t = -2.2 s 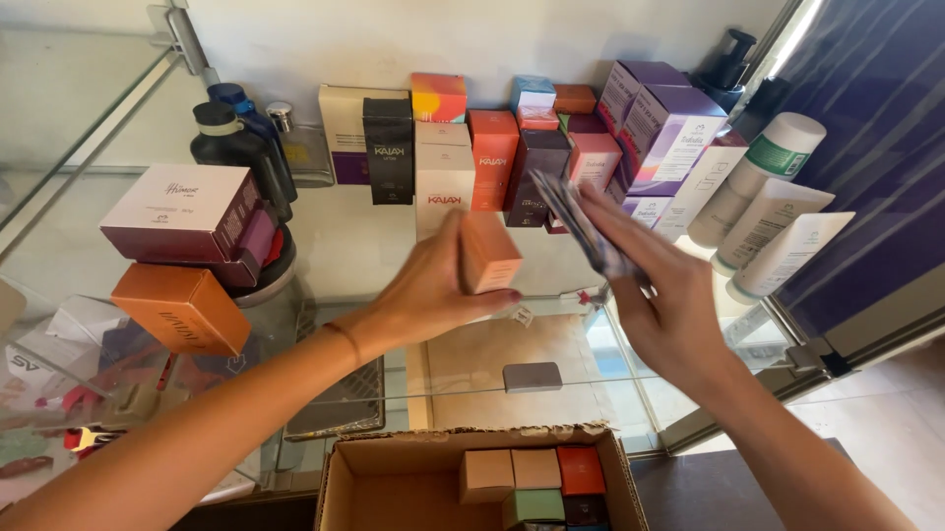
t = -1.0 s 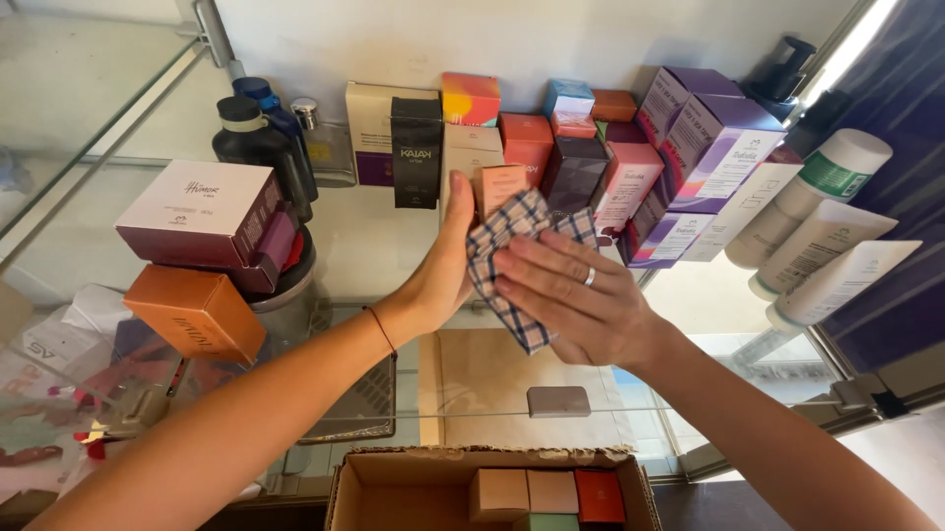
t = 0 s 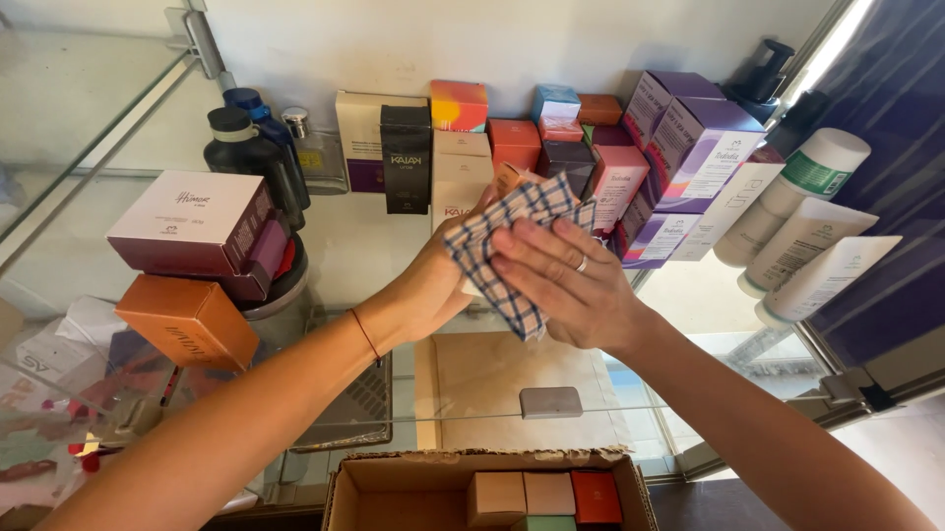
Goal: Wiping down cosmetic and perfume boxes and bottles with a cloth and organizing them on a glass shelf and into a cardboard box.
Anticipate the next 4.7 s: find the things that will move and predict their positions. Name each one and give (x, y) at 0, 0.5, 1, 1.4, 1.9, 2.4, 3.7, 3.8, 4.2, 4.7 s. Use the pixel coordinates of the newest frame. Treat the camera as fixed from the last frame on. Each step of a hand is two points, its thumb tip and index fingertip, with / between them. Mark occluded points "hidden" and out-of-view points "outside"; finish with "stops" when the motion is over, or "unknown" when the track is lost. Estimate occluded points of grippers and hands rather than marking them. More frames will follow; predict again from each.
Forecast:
peach sunscreen box: (511, 181) (474, 195) (507, 194) (516, 271) (509, 234) (514, 248) (348, 145) (354, 146) (368, 153) (367, 155)
checkered cloth: (514, 251) (510, 274) (522, 259) (546, 219) (548, 241) (550, 233) (508, 263) (509, 264) (504, 274) (523, 279)
left hand: (488, 199)/(527, 233) (466, 158)/(500, 171) (484, 196)/(526, 206) (542, 269)/(548, 214) (544, 274)/(505, 177) (549, 284)/(513, 190) (367, 172)/(319, 109) (374, 183)/(334, 120) (369, 207)/(350, 126) (364, 197)/(338, 116)
right hand: (538, 292)/(493, 265) (528, 315)/(507, 301) (542, 311)/(506, 276) (559, 268)/(547, 217) (556, 320)/(540, 214) (553, 224)/(535, 216) (532, 250)/(511, 262) (529, 245)/(504, 258) (516, 254)/(490, 259) (540, 229)/(534, 198)

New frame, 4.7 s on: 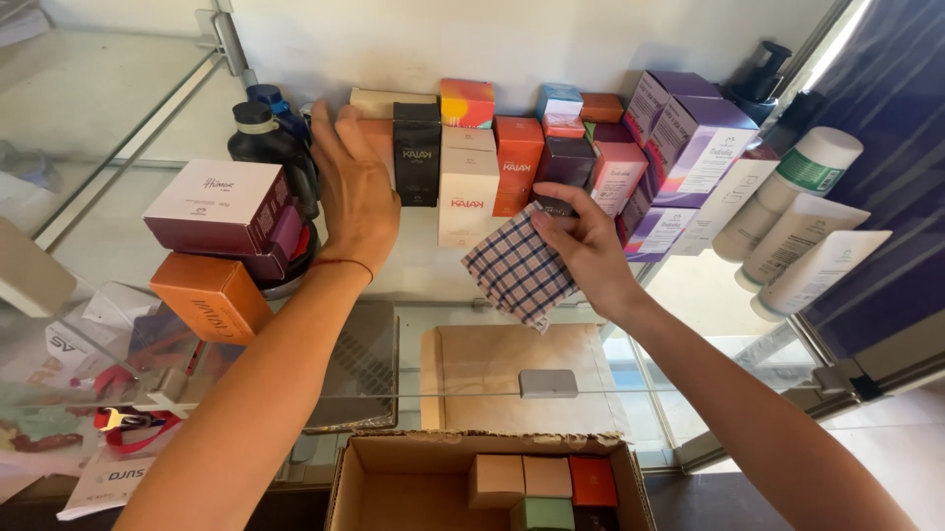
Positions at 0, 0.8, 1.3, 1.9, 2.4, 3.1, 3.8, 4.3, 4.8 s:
checkered cloth: (523, 265) (526, 301) stops
cream perfume box: (496, 479) (496, 479) (489, 487) (522, 359) (510, 272) (481, 251) (480, 248) (487, 261) (466, 206)
left hand: (374, 188)/(351, 110) (504, 254)/(544, 264) (508, 248)/(544, 248) (442, 197)/(443, 174) (529, 294)/(539, 218) (488, 271)/(497, 211) (492, 266)/(494, 244) (495, 279)/(513, 234) (482, 232)/(463, 165)
right hand: (541, 220)/(536, 189) (496, 499)/(502, 490) (508, 511)/(495, 470) (583, 385)/(587, 319) (497, 257)/(508, 236) (524, 242)/(524, 199) (508, 247)/(511, 260) (491, 266)/(495, 240) (663, 221)/(643, 198)

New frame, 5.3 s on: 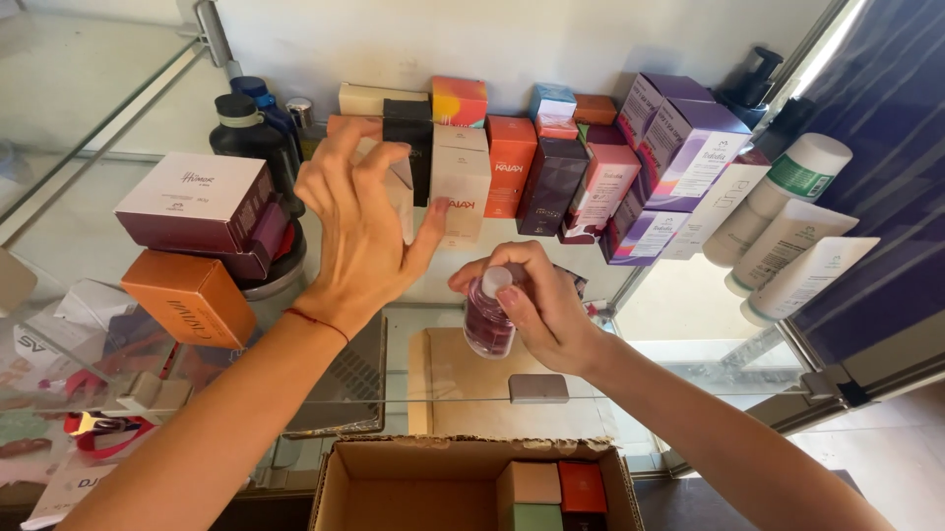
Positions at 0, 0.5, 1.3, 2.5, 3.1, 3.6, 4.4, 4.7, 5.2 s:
checkered cloth: (569, 282) (545, 297) (550, 239) (583, 259) (580, 255) (598, 246) (593, 251) (596, 242) (572, 265)
cream perfume box: (393, 192) (370, 217) stops
pink perfume bottle: (492, 311) (489, 308) (508, 260) (521, 232) (519, 228) (530, 236) (521, 250) (514, 228) (518, 231)
left hand: (441, 197)/(405, 152) (493, 366)/(495, 257) (522, 280)/(514, 233) (538, 264)/(510, 206) (543, 267)/(518, 213) (511, 212)/(557, 196) (513, 211)/(551, 229) (536, 258)/(519, 193) (531, 270)/(515, 218)
right hand: (497, 290)/(485, 274) (541, 342)/(532, 306) (523, 236)/(525, 207) (569, 230)/(572, 222) (563, 228)/(564, 211) (586, 209)/(585, 205) (583, 217)/(576, 217) (584, 212)/(588, 213) (562, 237)/(551, 219)

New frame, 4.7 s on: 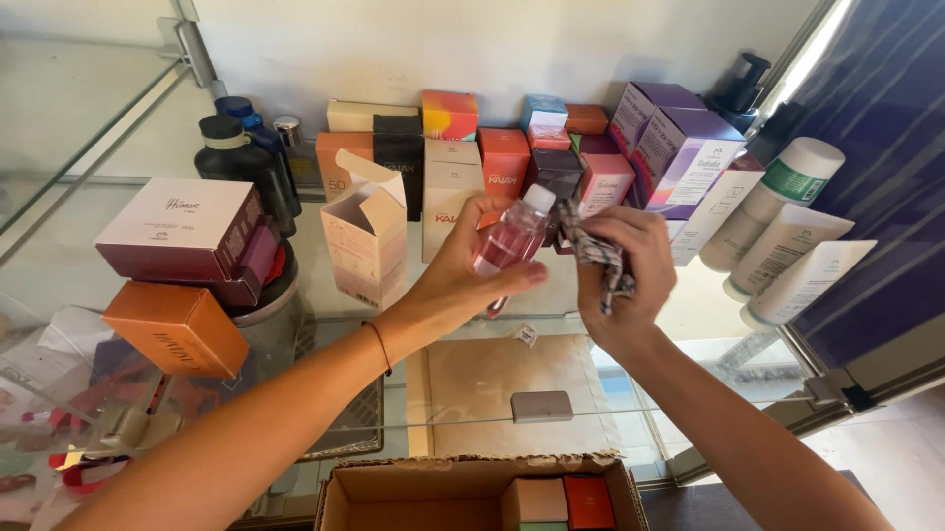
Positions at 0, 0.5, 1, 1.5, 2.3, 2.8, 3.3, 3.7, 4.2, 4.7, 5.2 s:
checkered cloth: (596, 255) (574, 280) (582, 270) (580, 269) (598, 236) (520, 298) (524, 284) (546, 267) (527, 309) (559, 253) (538, 289)
pink perfume bottle: (512, 243) (517, 246) (525, 253) (513, 250) (510, 236) (499, 214) (515, 220) (506, 244) (508, 235) (506, 250) (530, 217)
left hand: (536, 274)/(516, 207) (531, 286)/(512, 232) (518, 235)/(546, 209) (542, 280)/(519, 236) (493, 198)/(541, 225) (469, 183)/(513, 197) (493, 216)/(521, 228) (493, 222)/(514, 224) (509, 231)/(527, 218) (489, 209)/(525, 206) (498, 219)/(517, 187)
right hand: (583, 225)/(587, 226) (562, 252)/(551, 233) (571, 238)/(560, 225) (556, 251)/(560, 245) (590, 220)/(591, 213) (494, 312)/(476, 307) (497, 308)/(477, 296) (516, 317)/(501, 263) (499, 327)/(483, 321) (543, 310)/(526, 244) (511, 314)/(489, 288)

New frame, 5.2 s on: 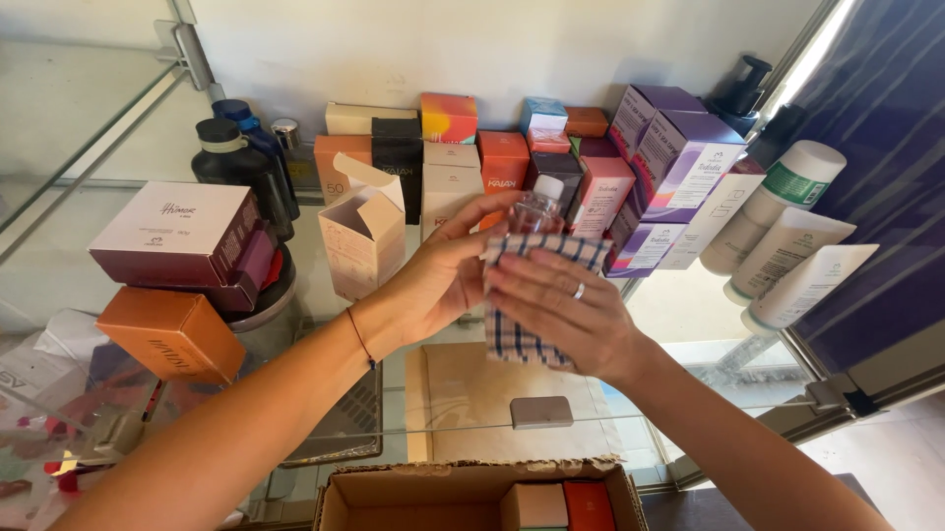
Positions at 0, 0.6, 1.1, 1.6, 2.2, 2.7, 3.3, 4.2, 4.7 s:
checkered cloth: (540, 295) (539, 281) (539, 295) (520, 318) (523, 354) stops
cream perfume box: (363, 237) (363, 237) (363, 237) (363, 237) (363, 237) (387, 220) (447, 256) (460, 273) (461, 262)
pink perfume bottle: (532, 221) (540, 216) (520, 223) (502, 191) (523, 242) (522, 242) (532, 238) (497, 251) hidden
left hand: (499, 224)/(518, 191) (512, 254)/(532, 227) (505, 208)/(520, 214) (481, 179)/(515, 160) (477, 281)/(449, 195) (407, 253)/(364, 210) (443, 278)/(442, 209) (464, 290)/(461, 218) (460, 288)/(459, 246)
right hand: (513, 321)/(490, 294) (525, 343)/(495, 275) (510, 308)/(475, 299) (518, 349)/(498, 316) (532, 254)/(544, 194) (497, 280)/(579, 226) (514, 265)/(577, 232) (472, 268)/(516, 215) (477, 249)/(499, 220)

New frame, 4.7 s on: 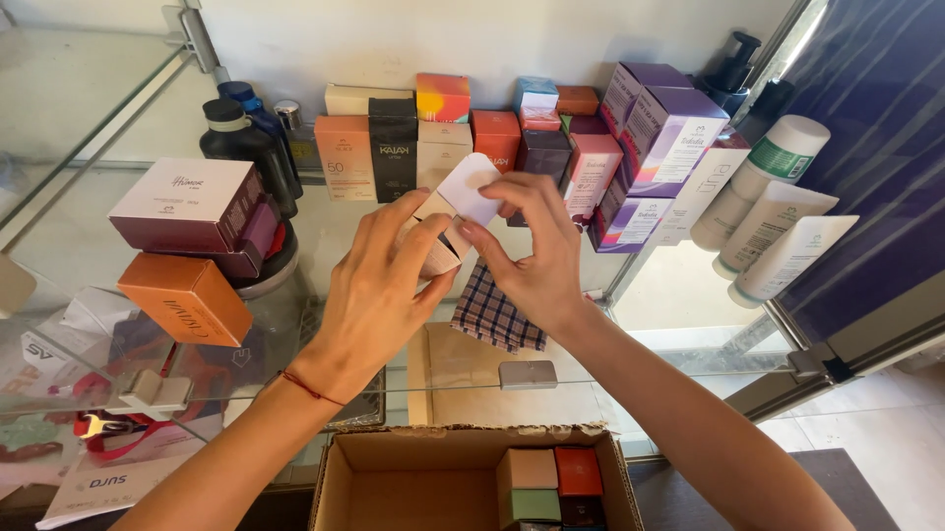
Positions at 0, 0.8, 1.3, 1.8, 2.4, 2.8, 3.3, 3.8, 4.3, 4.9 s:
checkered cloth: (499, 310) (499, 310) (499, 310) (545, 344) (522, 190) (523, 198) (494, 278) (526, 235) (486, 289) (517, 231)
cream perfume box: (446, 232) (440, 237) (432, 230) (435, 243) (501, 242) (475, 195) (445, 163) (490, 200) (467, 167) (490, 208)
left hand: (448, 259)/(445, 217) (457, 267)/(425, 219) (455, 260)/(420, 210) (471, 301)/(408, 206) (522, 281)/(501, 198) (510, 233)/(488, 177) (429, 161)/(482, 170) (480, 185)/(522, 204) (422, 142)/(492, 166) (510, 237)/(527, 224)
right hand: (462, 220)/(481, 192) (459, 262)/(439, 245) (435, 284)/(428, 245) (535, 421)/(517, 332) (509, 206)/(507, 164) (521, 224)/(518, 192) (501, 291)/(476, 286) (528, 255)/(509, 218) (488, 297)/(465, 297) (520, 266)/(512, 202)

